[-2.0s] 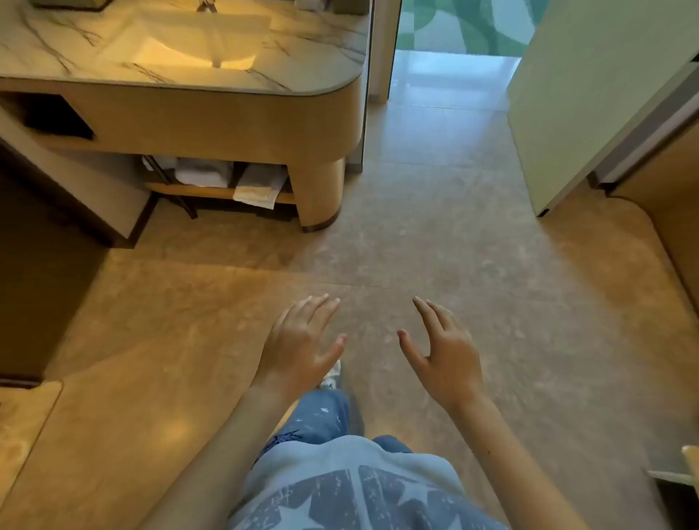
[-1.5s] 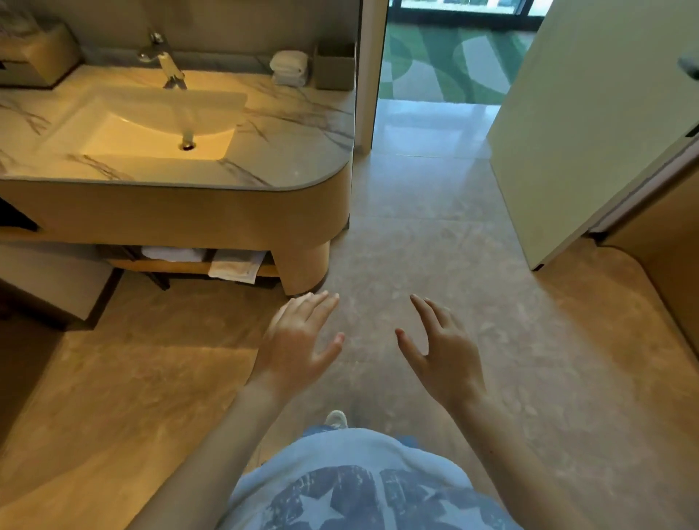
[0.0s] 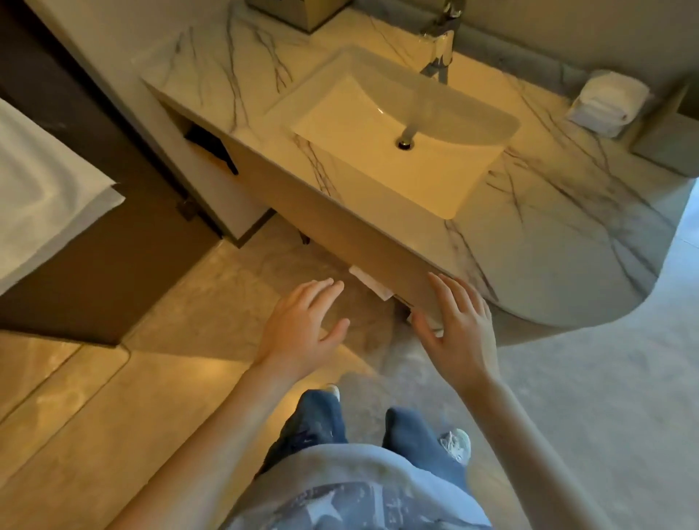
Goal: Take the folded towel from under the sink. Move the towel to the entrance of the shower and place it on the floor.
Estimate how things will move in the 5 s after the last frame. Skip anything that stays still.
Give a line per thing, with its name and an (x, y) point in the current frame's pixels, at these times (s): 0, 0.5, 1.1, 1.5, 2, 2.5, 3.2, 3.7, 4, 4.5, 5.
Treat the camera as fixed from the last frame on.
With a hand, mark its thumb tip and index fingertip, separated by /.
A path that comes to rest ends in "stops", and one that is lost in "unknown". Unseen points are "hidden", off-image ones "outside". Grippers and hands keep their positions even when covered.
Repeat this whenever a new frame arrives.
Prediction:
white towel: (371, 283) (371, 283) (371, 283) (371, 283) (379, 274) (372, 293) (346, 311) (327, 305) (316, 306) (251, 297) (180, 160)
left hand: (344, 316)/(340, 283) (321, 303)/(322, 278) (347, 318)/(348, 305) (351, 294)/(352, 281) (364, 268)/(363, 260) (360, 296)/(357, 280) (337, 322)/(332, 296) (320, 321)/(308, 294) (307, 328)/(295, 297) (242, 343)/(210, 288) (177, 236)/(119, 138)
right hand: (419, 307)/(433, 277) (366, 316)/(381, 295) (358, 324)/(367, 310) (367, 304)/(376, 293) (381, 285)/(391, 278) (380, 306)/(388, 297) (357, 318)/(361, 303) (339, 312)/(339, 295) (330, 318)/(329, 297) (288, 320)/(280, 277) (255, 204)/(247, 130)

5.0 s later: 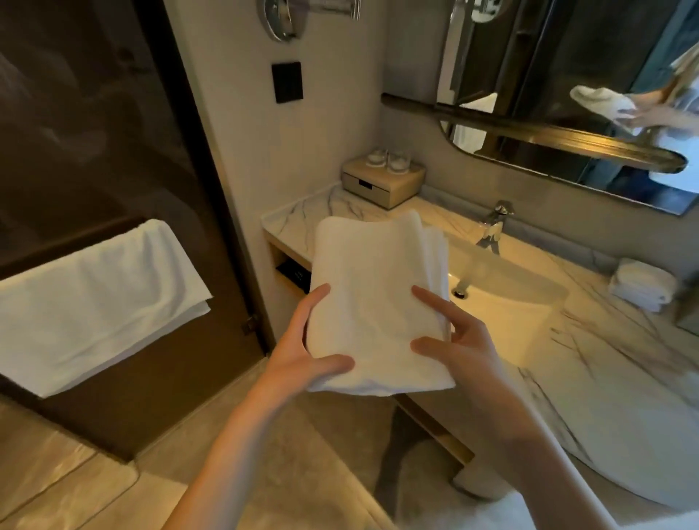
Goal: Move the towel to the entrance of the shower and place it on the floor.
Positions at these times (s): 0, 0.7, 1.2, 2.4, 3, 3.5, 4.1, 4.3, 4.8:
white towel: (379, 305) (337, 459) outside hidden outside outside outside outside outside
left hand: (357, 357)/(329, 284) outside/(264, 501) outside unknown
right hand: (411, 339)/(417, 289) (392, 460)/(358, 400) outside unknown

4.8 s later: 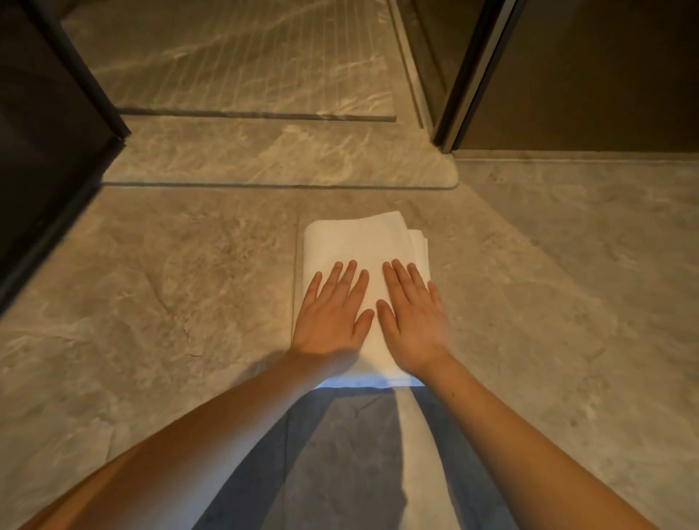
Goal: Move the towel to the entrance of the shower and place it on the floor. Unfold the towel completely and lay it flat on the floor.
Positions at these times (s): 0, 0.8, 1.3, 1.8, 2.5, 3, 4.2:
white towel: (364, 297) (368, 309) (363, 310) (362, 303) (356, 309) (285, 333) (271, 325)
left hand: (367, 308)/(363, 270) (432, 388)/(431, 327) (399, 320)/(403, 302) (403, 324)/(403, 304) (355, 314)/(377, 294) (204, 336)/(187, 318) (232, 355)/(212, 314)
right hand: (383, 300)/(389, 264) (449, 353)/(440, 322) (418, 352)/(436, 311) (434, 291)/(434, 273) (378, 267)/(358, 232) (213, 269)/(188, 242) (265, 325)/(254, 287)

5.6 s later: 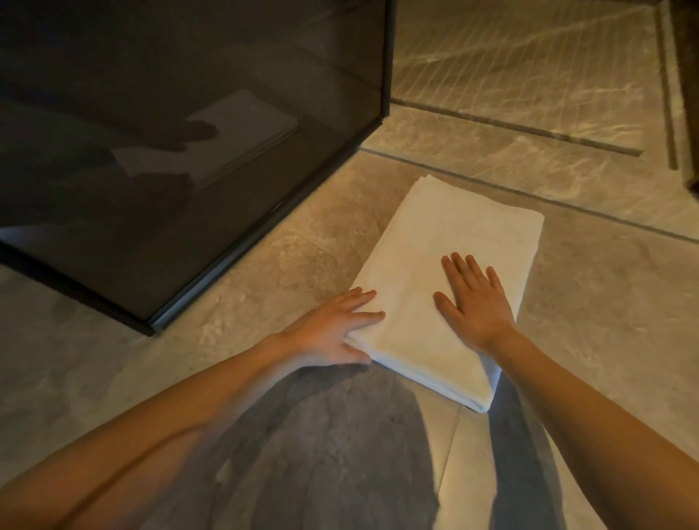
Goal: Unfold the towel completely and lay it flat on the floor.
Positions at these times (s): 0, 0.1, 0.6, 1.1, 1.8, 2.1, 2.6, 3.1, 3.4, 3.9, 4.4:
white towel: (448, 284) (447, 285) (446, 288) (441, 289) (436, 298) (456, 292) (488, 307) (501, 313) (491, 312) (510, 316) (484, 331)
left hand: (369, 352)/(382, 308) (365, 349)/(381, 307) (368, 305)/(354, 268) (352, 308)/(381, 291) (399, 301)/(434, 275) (473, 313)/(513, 290) (616, 401)/(658, 384) (573, 321)/(588, 297) (549, 339)/(554, 306) (537, 323)/(553, 297) (486, 322)/(485, 287)
right hand: (439, 292)/(448, 258) (440, 291)/(449, 257) (413, 310)/(419, 276) (410, 277)/(408, 253) (459, 239)/(447, 203) (547, 249)/(519, 198) (687, 358)/(682, 300) (625, 317)/(655, 289) (587, 336)/(615, 316) (602, 362)/(653, 347) (537, 337)/(562, 305)

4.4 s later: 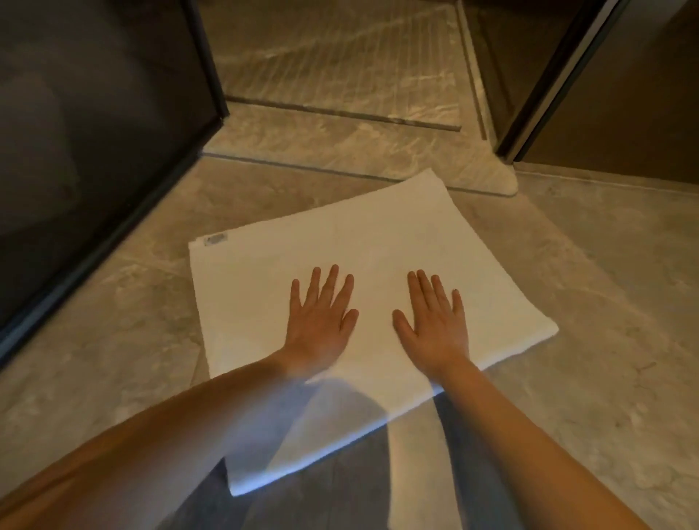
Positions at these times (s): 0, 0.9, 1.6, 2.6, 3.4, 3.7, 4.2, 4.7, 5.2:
white towel: (355, 317) (302, 321) (271, 294) (279, 291) (272, 301) (272, 303) (261, 301) (281, 306) (339, 307)
left hand: (354, 308)/(348, 273) (249, 326)/(242, 289) (221, 305)/(215, 271) (106, 360)/(109, 331) (118, 357)/(152, 322) (123, 354)/(155, 322) (196, 333)/(226, 301) (356, 336)/(387, 304) (482, 350)/(513, 328)
right hand: (399, 310)/(416, 274) (289, 317)/(298, 277) (255, 290)/(261, 254) (221, 327)/(226, 287) (129, 263)/(152, 272) (183, 270)/(177, 242) (253, 257)/(227, 194) (396, 259)/(376, 185) (509, 289)/(501, 225)

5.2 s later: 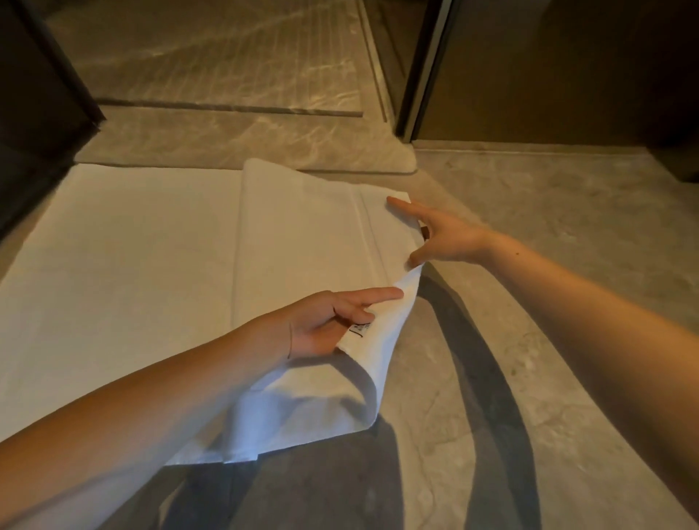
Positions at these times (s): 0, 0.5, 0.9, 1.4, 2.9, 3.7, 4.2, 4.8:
white towel: (224, 306) (264, 301) (287, 295) (278, 305) (281, 298) (273, 299) stops
left hand: (372, 325)/(402, 298) (433, 333)/(462, 310) (463, 348)/(487, 325) (375, 298)/(388, 277) (374, 269)/(374, 239) (374, 269)/(373, 238) (373, 269)/(373, 239) (248, 273)/(244, 240)
right hand: (403, 262)/(388, 200) (457, 274)/(445, 213) (489, 291)/(478, 230) (424, 268)/(431, 237) (412, 226)/(422, 202) (422, 228)/(438, 220) (404, 206)/(412, 184) (383, 245)/(391, 224)

